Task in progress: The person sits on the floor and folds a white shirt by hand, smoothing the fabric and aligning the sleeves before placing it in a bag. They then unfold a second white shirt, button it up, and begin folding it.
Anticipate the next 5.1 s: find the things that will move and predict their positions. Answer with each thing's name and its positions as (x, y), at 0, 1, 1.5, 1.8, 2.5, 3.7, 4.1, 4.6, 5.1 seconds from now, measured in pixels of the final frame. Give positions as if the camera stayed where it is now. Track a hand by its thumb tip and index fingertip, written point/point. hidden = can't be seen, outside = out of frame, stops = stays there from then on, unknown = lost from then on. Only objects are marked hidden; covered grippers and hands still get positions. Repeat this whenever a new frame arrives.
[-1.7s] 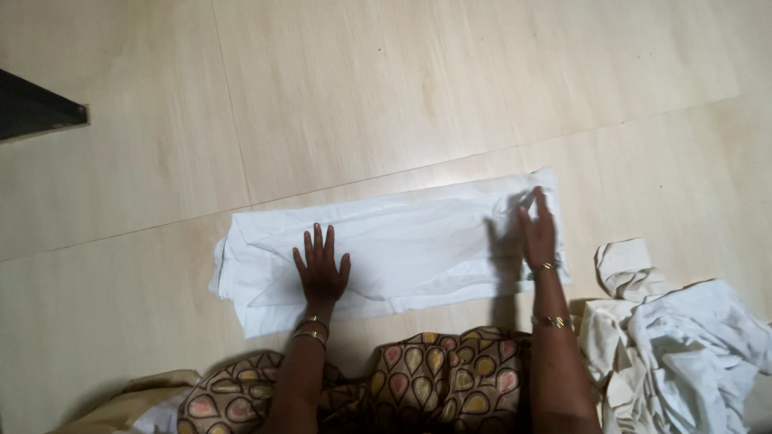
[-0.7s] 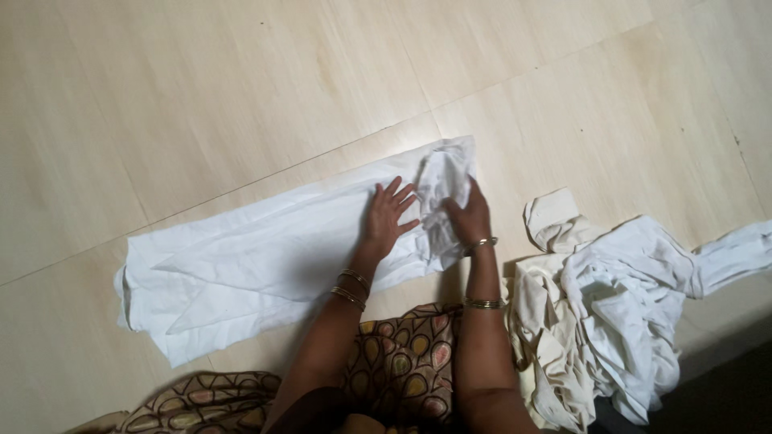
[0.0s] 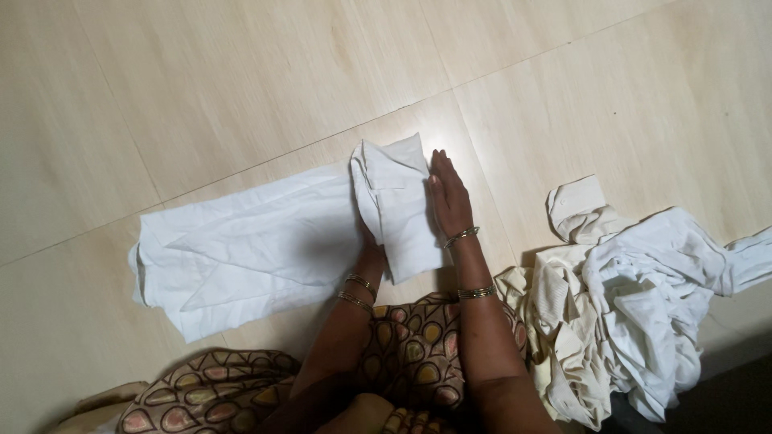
white shirt with red collar label: (308, 237) (293, 241) (290, 243) (293, 242) (295, 242) (298, 245) (279, 247) stops
left hand: (348, 194)/(382, 182) (366, 200)/(355, 205) (363, 206)/(357, 210) (365, 213)/(360, 216) (386, 223)/(352, 205) (358, 228)/(355, 217) (280, 238)/(315, 229) (285, 251)/(318, 230) (306, 272)/(292, 253)
right hand: (433, 178)/(436, 153) (384, 216)/(379, 202) (383, 220)/(379, 208) (390, 216)/(392, 210) (410, 184)/(406, 171) (391, 234)/(401, 210) (344, 265)/(353, 232) (363, 273)/(375, 246) (362, 248)/(372, 233)

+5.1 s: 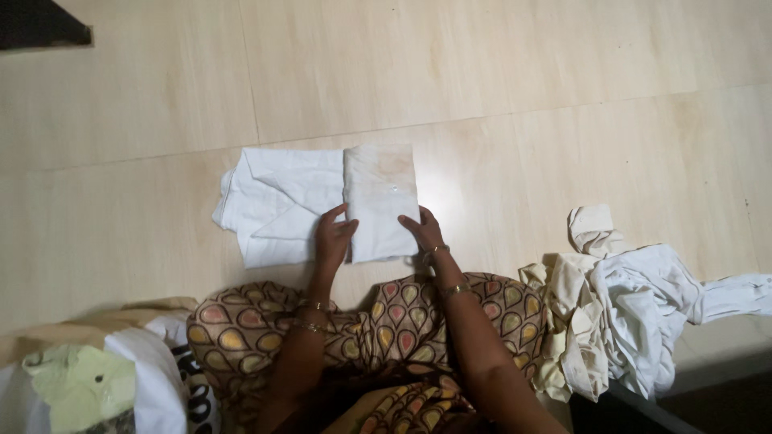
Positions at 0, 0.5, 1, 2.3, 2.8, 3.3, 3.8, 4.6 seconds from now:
white shirt with red collar label: (332, 201) (429, 207) (408, 211) (407, 189) (412, 204) (412, 226) (404, 209) (404, 209)
left hand: (356, 223)/(347, 205) (426, 235)/(422, 214) (358, 213)/(358, 214) (406, 184)/(390, 153) (388, 232)/(368, 207) (396, 229)/(389, 212) (400, 208)/(394, 181) (364, 200)/(338, 178)
right hand: (403, 219)/(411, 211) (495, 223)/(499, 211) (382, 248)/(394, 215) (409, 176)/(434, 147) (398, 220)/(419, 193) (423, 221)/(438, 194) (395, 212)/(408, 184) (455, 189)/(479, 177)

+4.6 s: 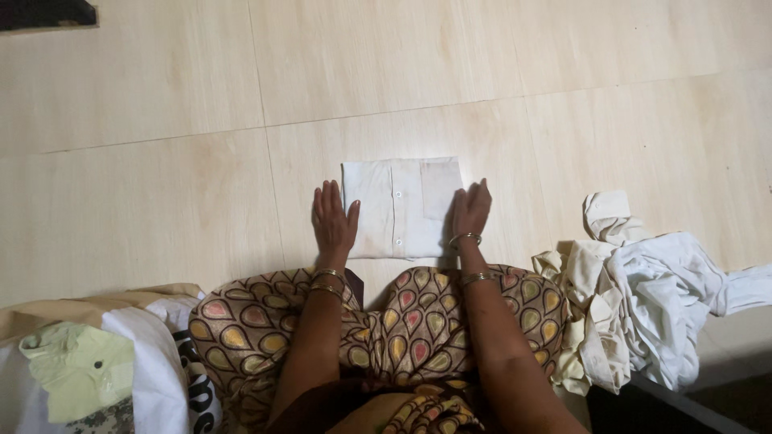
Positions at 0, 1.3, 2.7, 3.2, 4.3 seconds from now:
white shirt with red collar label: (402, 207) (404, 211) (398, 210) (398, 210) (358, 264)
left hand: (358, 203)/(331, 181) (398, 206)/(379, 186) (408, 225)/(396, 190) (396, 228)/(371, 195) (379, 322)/(340, 284)
right hand: (451, 191)/(476, 178) (435, 194)/(432, 186) (400, 211)/(413, 183) (416, 215)/(438, 188) (381, 294)/(379, 259)

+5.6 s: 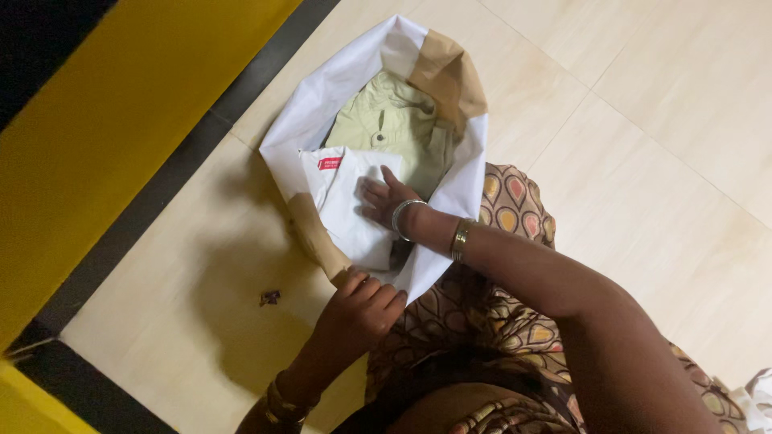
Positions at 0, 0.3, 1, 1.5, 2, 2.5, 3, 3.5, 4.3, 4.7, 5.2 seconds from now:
white shirt with red collar label: (350, 203) (356, 211) (390, 241) stops
white shirt with stained chest pocket: (760, 392) (760, 392) (760, 392) (760, 392) outside outside outside (633, 404) (541, 344) (637, 360) (593, 224)
left hand: (396, 309)/(401, 294) (391, 305)/(401, 292) (522, 337)/(532, 316) outside outside (615, 345)/(620, 318) (549, 364)/(570, 371) (576, 307)/(576, 304) (576, 297)/(602, 287) (621, 311)/(655, 275) (639, 146)/(689, 140)
right hand: (386, 218)/(358, 210) (378, 242)/(374, 237) (641, 359)/(642, 341) outside outside (581, 380)/(572, 368) outside (685, 398)/(690, 384) (662, 399)/(691, 378) outside unknown

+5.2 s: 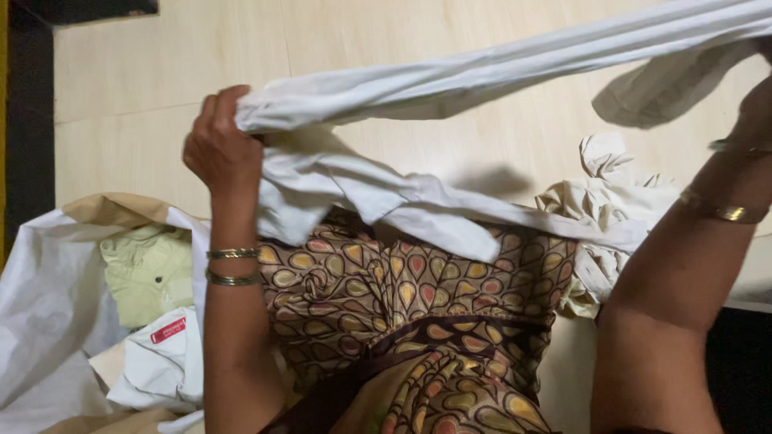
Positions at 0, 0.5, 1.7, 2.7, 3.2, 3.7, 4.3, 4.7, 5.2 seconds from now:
white shirt with stained chest pocket: (362, 157) (370, 139) (389, 144) (407, 125) (403, 122) (406, 116) (412, 98) (396, 92) (376, 135)
left hand: (233, 127)/(243, 97) (251, 228)/(270, 193) (341, 227)/(311, 191) (186, 114)/(181, 94) (362, 136)/(348, 136) (270, 109)/(261, 105) (350, 140)/(347, 148) (204, 152)/(173, 144) (348, 190)/(339, 139)

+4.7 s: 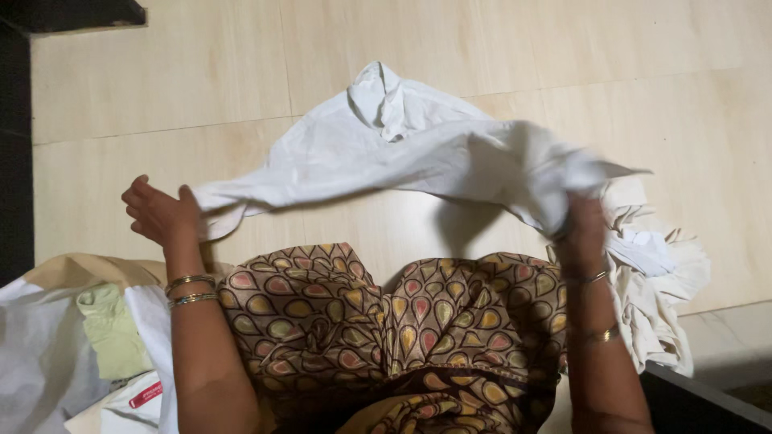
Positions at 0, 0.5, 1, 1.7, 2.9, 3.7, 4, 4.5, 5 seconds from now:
white shirt with stained chest pocket: (404, 151) (379, 182) (384, 120) (382, 63) (393, 140) (390, 146) (395, 157) (388, 161) (391, 152)
left hand: (194, 187)/(160, 179) (346, 227)/(338, 173) (353, 132)/(332, 95) (372, 147)/(351, 121) (389, 250)/(384, 223) (390, 242)/(390, 239) (383, 286)/(381, 285) (377, 269)/(377, 256) (376, 252)/(378, 249)
right hand: (577, 224)/(557, 203) (460, 220)/(459, 196) (452, 109)/(453, 75) (487, 142)/(484, 138) (425, 260)/(427, 240) (436, 262)/(443, 261) (439, 250)/(443, 242) (458, 270)/(480, 248) (391, 241)/(396, 230)

